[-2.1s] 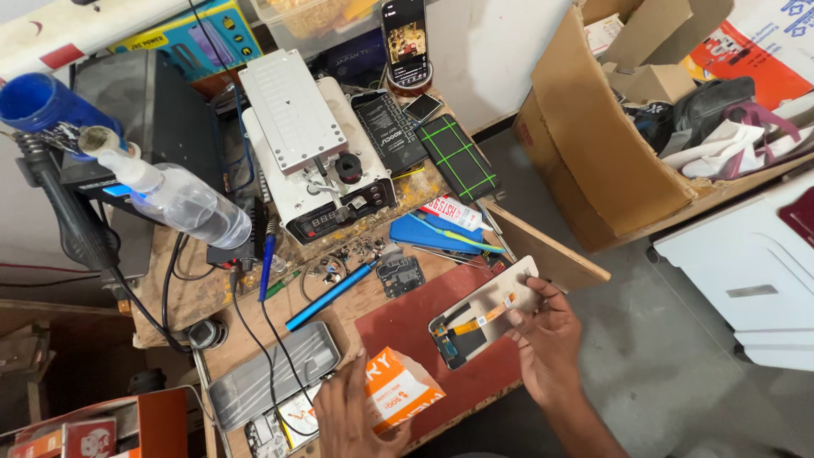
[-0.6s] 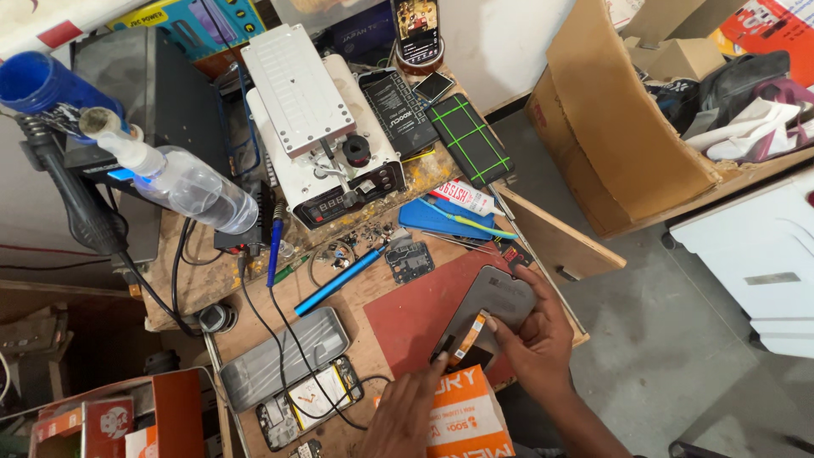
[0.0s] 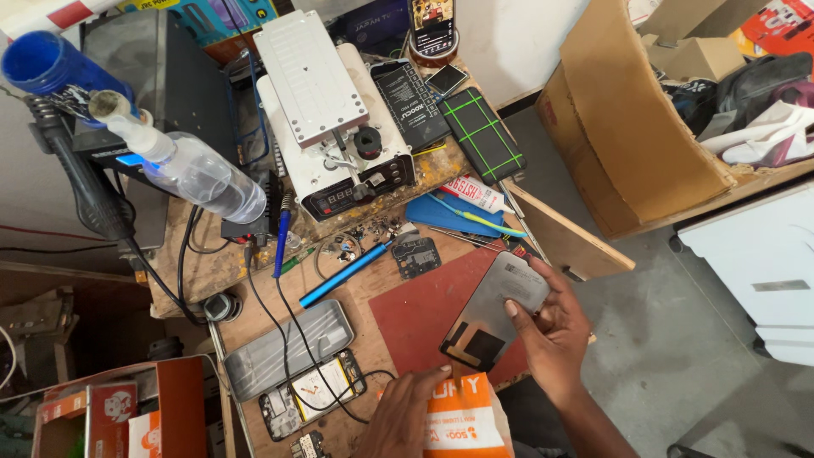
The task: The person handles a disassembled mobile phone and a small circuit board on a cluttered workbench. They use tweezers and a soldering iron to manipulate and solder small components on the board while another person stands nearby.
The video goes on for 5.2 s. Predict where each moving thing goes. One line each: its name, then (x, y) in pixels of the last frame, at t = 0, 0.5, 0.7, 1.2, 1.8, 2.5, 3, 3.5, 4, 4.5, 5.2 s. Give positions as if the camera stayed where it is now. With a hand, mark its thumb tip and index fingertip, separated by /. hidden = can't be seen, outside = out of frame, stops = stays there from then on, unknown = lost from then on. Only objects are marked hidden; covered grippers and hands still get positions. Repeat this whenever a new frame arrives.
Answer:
phone display panel with orange flex cable: (495, 312) (488, 316) (485, 319) (582, 313) (485, 371) hidden hidden hidden hidden hidden hidden
orange and white Mercury pouch: (458, 417) (467, 421) (466, 423) (425, 411) (426, 407) (416, 389) (426, 392) (459, 367) stops
left hand: (445, 422)/(439, 367) (444, 407)/(453, 360) (440, 412)/(452, 364) (444, 434)/(398, 365) (436, 416)/(390, 369) (433, 416)/(384, 347) (443, 431)/(417, 345) (423, 395)/(405, 346) (401, 313)/(401, 312) (394, 303)/(391, 309) (398, 304)/(391, 310)
right hand: (510, 305)/(534, 261) (506, 313)/(528, 267) (489, 326)/(520, 270) (587, 307)/(662, 263) (476, 379)/(561, 343) (456, 375)/(452, 350) (448, 393)/(448, 353) (497, 350)/(491, 325) (508, 345)/(508, 319) (501, 344)/(501, 318) (502, 345)/(502, 319)

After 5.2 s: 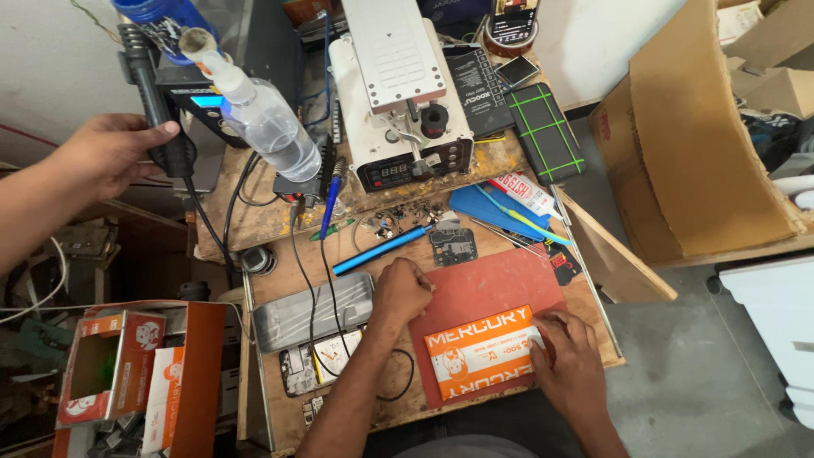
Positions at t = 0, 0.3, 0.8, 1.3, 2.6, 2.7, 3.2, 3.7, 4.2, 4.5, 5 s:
left hand: (432, 287)/(425, 292) (428, 290)/(420, 290) (421, 334)/(412, 323) (258, 355)/(312, 323) (431, 383)/(438, 376) (429, 381)/(436, 374) (438, 385)/(430, 348) (448, 356)/(430, 315) (425, 290)/(414, 293) stops

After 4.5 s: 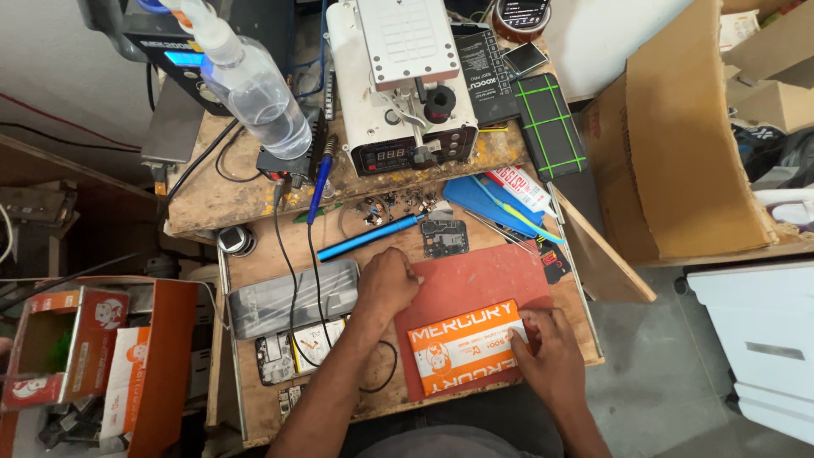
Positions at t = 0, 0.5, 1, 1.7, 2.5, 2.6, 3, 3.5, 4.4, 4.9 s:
clear spray bottle: (256, 97) (256, 97) (256, 97) (256, 97) (257, 93) (255, 101) (245, 105) (231, 102) (234, 101) (239, 104)
left hand: (420, 279)/(408, 280) (418, 277)/(408, 281) (416, 279)/(410, 282) (379, 242)/(378, 231) (311, 169)/(236, 129) (310, 171)/(232, 129) (300, 176)/(223, 128) (281, 181)/(212, 122) (249, 177)/(242, 158) (248, 177)/(247, 164)

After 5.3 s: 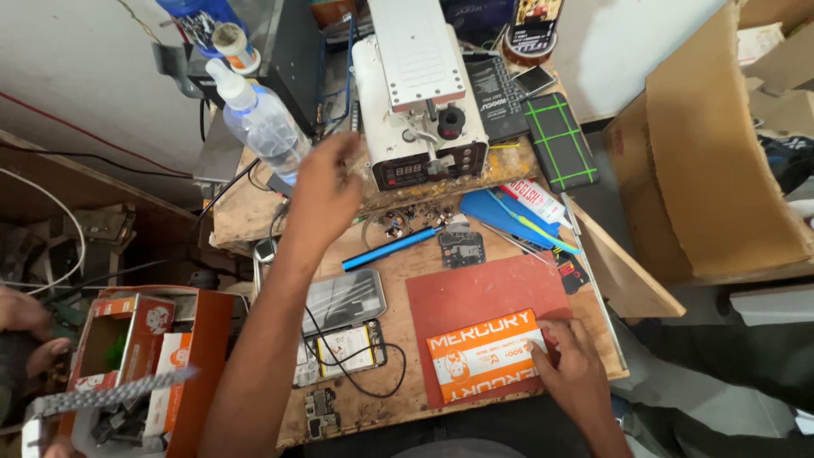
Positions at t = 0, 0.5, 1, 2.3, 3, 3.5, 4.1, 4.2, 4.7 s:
small silver metal strip: (355, 117) hidden hidden outside hidden hidden hidden hidden hidden
left hand: (351, 173)/(356, 134) (362, 124)/(355, 120) (359, 119)/(360, 126) outside outside outside (487, 304)/(472, 287) (425, 282)/(418, 257) (488, 393)/(467, 320)
right hand: (533, 345)/(543, 323) (533, 345)/(541, 320) (536, 346)/(544, 321) (539, 352)/(551, 331) (566, 312)/(576, 290) (542, 333)/(549, 308) (530, 353)/(538, 326) (529, 352)/(538, 325) (535, 337)/(538, 334)

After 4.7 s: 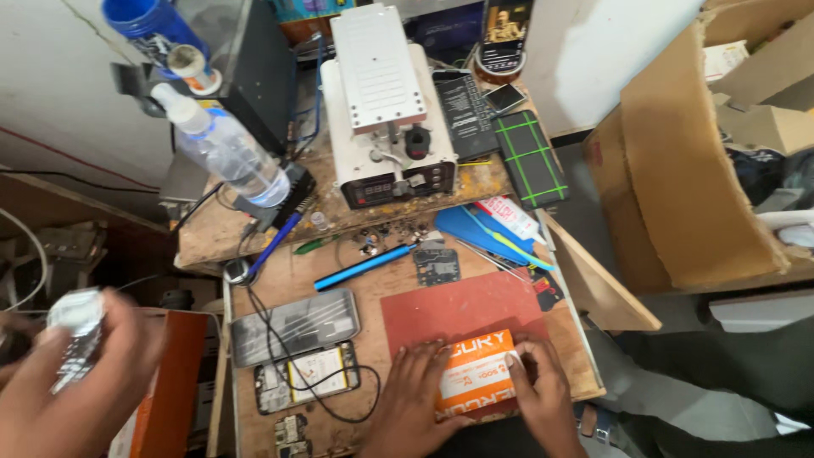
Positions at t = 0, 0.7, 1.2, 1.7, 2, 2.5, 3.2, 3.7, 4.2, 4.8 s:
orange and white Mercury pouch: (468, 374) (469, 366) (466, 350) stops
left hand: (466, 421)/(444, 346) (450, 405)/(448, 337) (449, 400)/(449, 349) (442, 396)/(450, 367) (438, 391)/(448, 372) stops
right hand: (513, 360)/(516, 356) (496, 371)/(494, 355) (537, 324)/(538, 313) (501, 270)/(506, 261) (507, 276)/(509, 270) (527, 272)/(536, 250) (451, 268)/(456, 244) (451, 265)/(451, 246) stops

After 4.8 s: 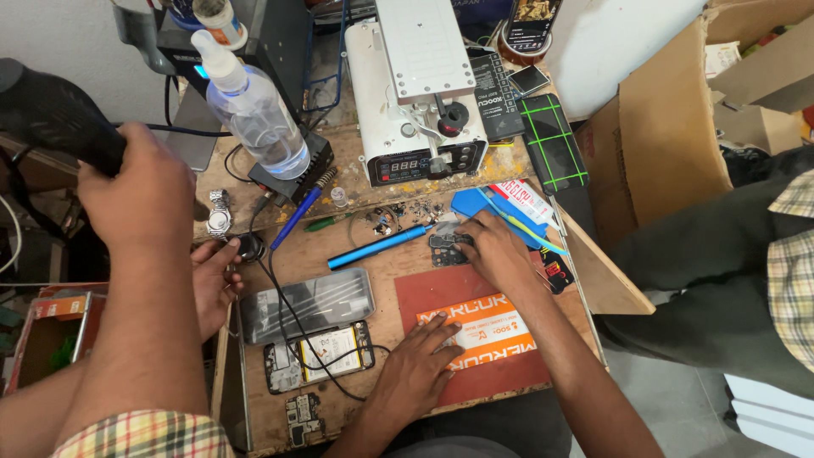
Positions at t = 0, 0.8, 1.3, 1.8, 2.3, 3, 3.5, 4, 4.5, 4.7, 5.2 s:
black phone circuit board cover: (448, 249) (448, 239) (448, 238) (450, 244) (455, 280) (448, 283) (446, 285) (443, 287) (340, 292) (320, 300) (311, 305)
left hand: (447, 374)/(460, 353) (449, 374)/(460, 352) (449, 373)/(459, 352) (449, 372)/(458, 350) (449, 372)/(457, 352) (448, 373)/(457, 354) (448, 375)/(457, 355) (369, 353)/(372, 336) (299, 367)/(295, 343) (292, 364)/(277, 352) (313, 355)/(287, 360)
right hand: (459, 247)/(458, 229) (454, 254)/(455, 223) (456, 262)/(454, 221) (455, 263)/(455, 217) (463, 301)/(463, 248) (458, 306)/(456, 257) (455, 303)/(457, 256) (452, 306)/(455, 262) (352, 313)/(347, 261) (331, 320)/(320, 270) (326, 326)/(318, 275)

